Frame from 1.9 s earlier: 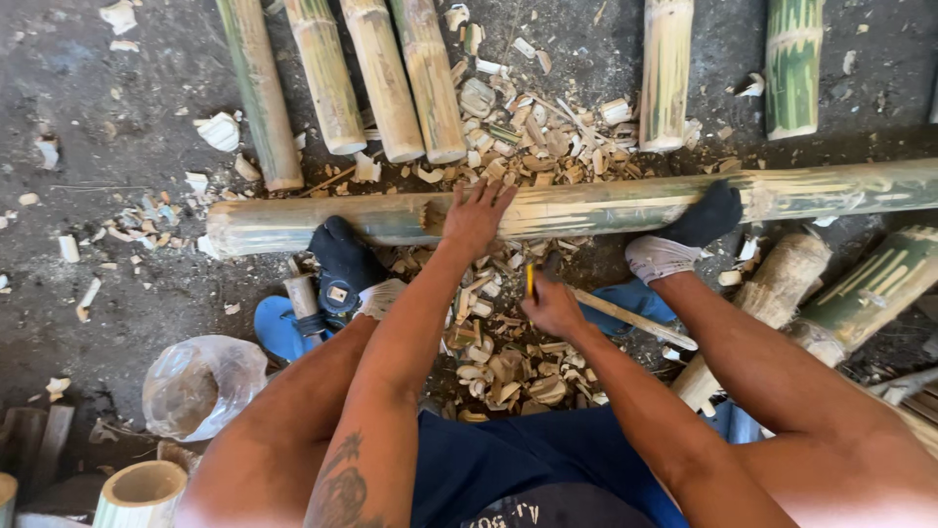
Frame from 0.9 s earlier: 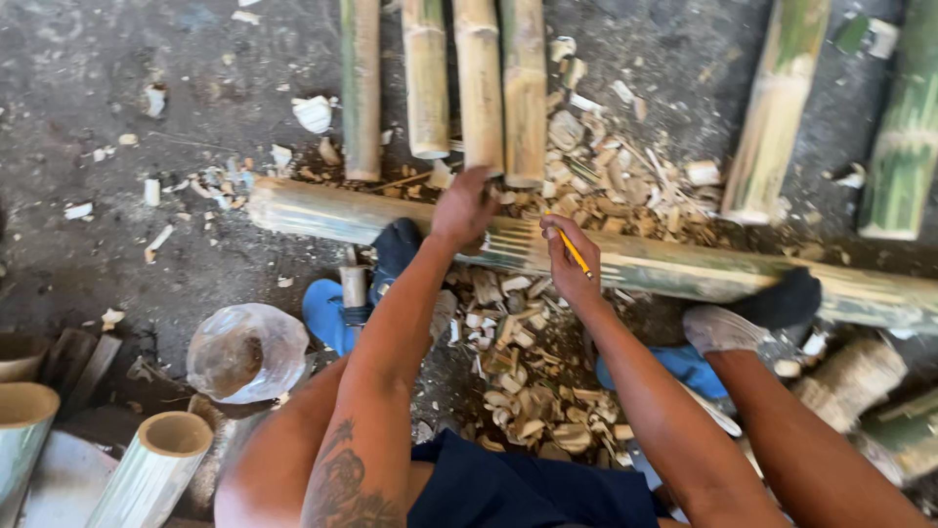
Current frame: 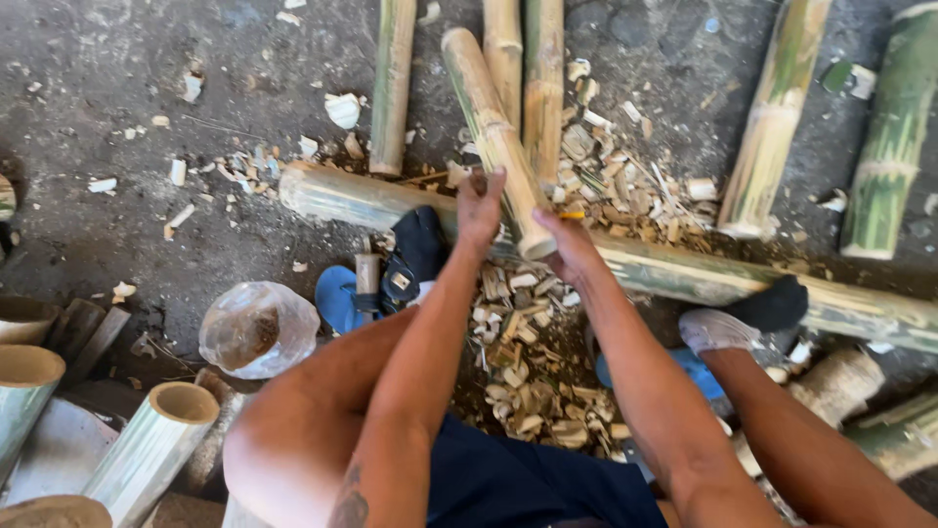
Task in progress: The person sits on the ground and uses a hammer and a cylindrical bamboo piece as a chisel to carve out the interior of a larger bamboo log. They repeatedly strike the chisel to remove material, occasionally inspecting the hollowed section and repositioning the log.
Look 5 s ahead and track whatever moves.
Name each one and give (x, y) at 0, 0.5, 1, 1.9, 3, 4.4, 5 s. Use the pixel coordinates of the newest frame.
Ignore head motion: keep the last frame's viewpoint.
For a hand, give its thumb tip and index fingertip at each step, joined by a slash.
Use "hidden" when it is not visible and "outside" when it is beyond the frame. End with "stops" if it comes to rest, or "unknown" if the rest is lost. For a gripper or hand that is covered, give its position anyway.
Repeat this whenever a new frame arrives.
yellow pencil: (572, 216) (620, 280) hidden hidden (603, 279) (576, 310) (583, 295)
short pale bamboo tube: (495, 142) (619, 150) (657, 221) (632, 201) (647, 192) (663, 191) (665, 220)
left hand: (504, 165)/(488, 167) (706, 196)/(648, 81) (712, 301)/(713, 170) (708, 270)/(691, 150) (700, 270)/(698, 147) (705, 265)/(709, 143) (697, 286)/(697, 160)
right hand: (536, 211)/(535, 212) (586, 284)/(599, 236) (589, 251)/(595, 224) (593, 248)/(597, 225) (595, 246)/(601, 225) (559, 301)/(565, 285) (569, 282)/(572, 277)

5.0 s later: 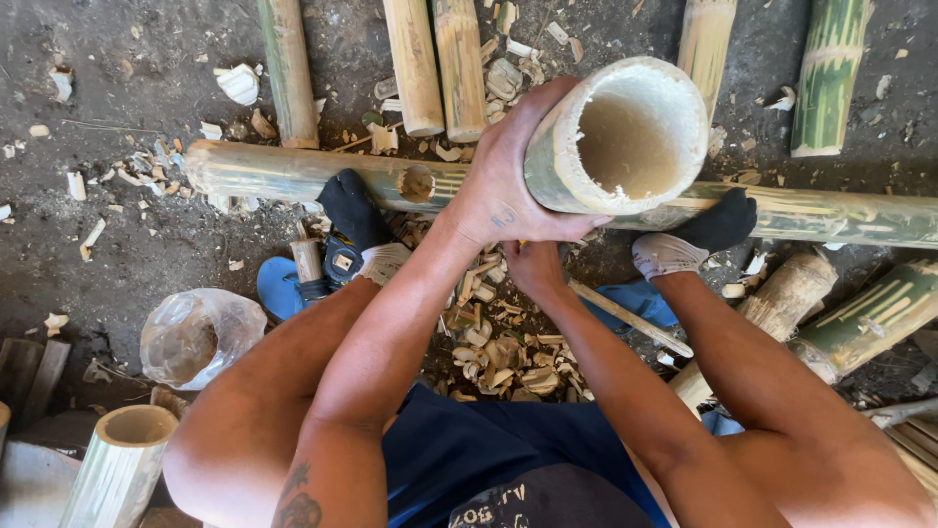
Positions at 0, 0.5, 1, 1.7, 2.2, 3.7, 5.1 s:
yellow pencil: (516, 245) hidden hidden hidden (543, 165) (505, 288) (505, 288)
short pale bamboo tube: (591, 154) (591, 132) (588, 88) (564, 37) (538, 50) (348, 42) (343, 63)
wooden-handled chisel: (309, 270) (309, 270) (309, 270) (309, 270) (309, 270) (309, 270) (445, 124)
left hand: (603, 218)/(576, 80) (601, 200)/(567, 61) (609, 174)/(566, 32) (596, 116)/outside (580, 60)/outside (383, 111)/(340, 109) (470, 101)/(464, 82)
right hand: (508, 234)/(511, 228) (548, 205)/(552, 185) (533, 133)/(544, 113) (492, 127)/(490, 122) (524, 174)/(525, 184) (441, 235)/(447, 233) (560, 261)/(569, 260)

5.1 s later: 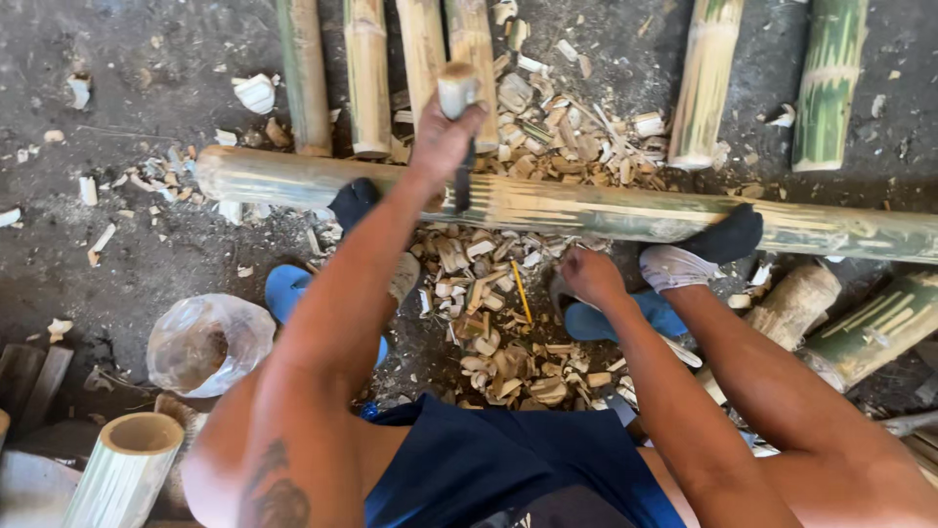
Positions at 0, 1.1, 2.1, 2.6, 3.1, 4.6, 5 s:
wooden-handled chisel: (459, 129) (456, 156) (439, 170) (432, 165) (431, 172) (552, 126) (565, 150)
wooden-handled hammer: (623, 315) (598, 184) (345, 181) (284, 185) (274, 186) (599, 251) (702, 237)
left hand: (480, 107)/(475, 89) (478, 139)/(473, 133) (470, 152)/(454, 140) (462, 154)/(443, 139) (459, 154)/(442, 147) (574, 120)/(552, 85) (584, 167)/(580, 118)
right hand: (560, 267)/(569, 266) (587, 195)/(591, 189) (461, 149)/(461, 123) (436, 146)/(437, 112) (442, 143)/(439, 115) (575, 248)/(575, 259) (668, 243)/(667, 244)

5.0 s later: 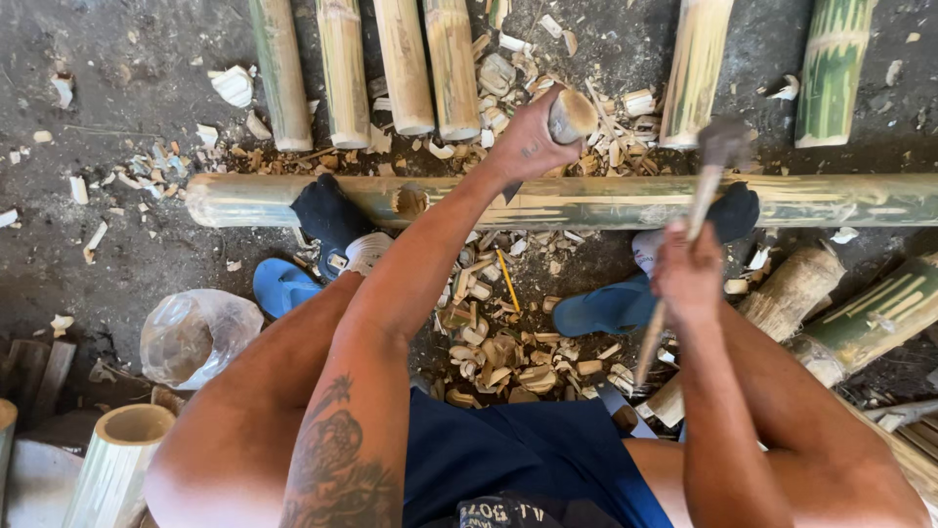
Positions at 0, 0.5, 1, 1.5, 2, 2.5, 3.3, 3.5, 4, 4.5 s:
wooden-handled chisel: (554, 133) (596, 167) (601, 175) (597, 172) (605, 174) (585, 180) (454, 130) (452, 134) (501, 134) (488, 121)
wooden-handled hammer: (692, 227) (650, 222) (634, 232) (633, 230) (682, 260) (634, 251) (604, 255) (606, 253) (604, 249) (614, 234)
left hand: (580, 149)/(576, 96) (603, 196)/(614, 156) (597, 202)/(611, 167) (591, 202)/(606, 169) (594, 206)/(608, 172) (591, 209)/(605, 167) (476, 111)/(469, 99) (471, 118)/(463, 109) (522, 141)/(513, 112) (506, 116)/(499, 94)
right hand: (669, 229)/(669, 231) (638, 237)/(645, 227) (638, 232)/(643, 225) (663, 224)/(669, 210) (684, 225)/(691, 212) (622, 251)/(623, 245) (589, 254)/(590, 251) (591, 255)/(593, 249) (587, 255)/(590, 250) (595, 244)/(599, 239)

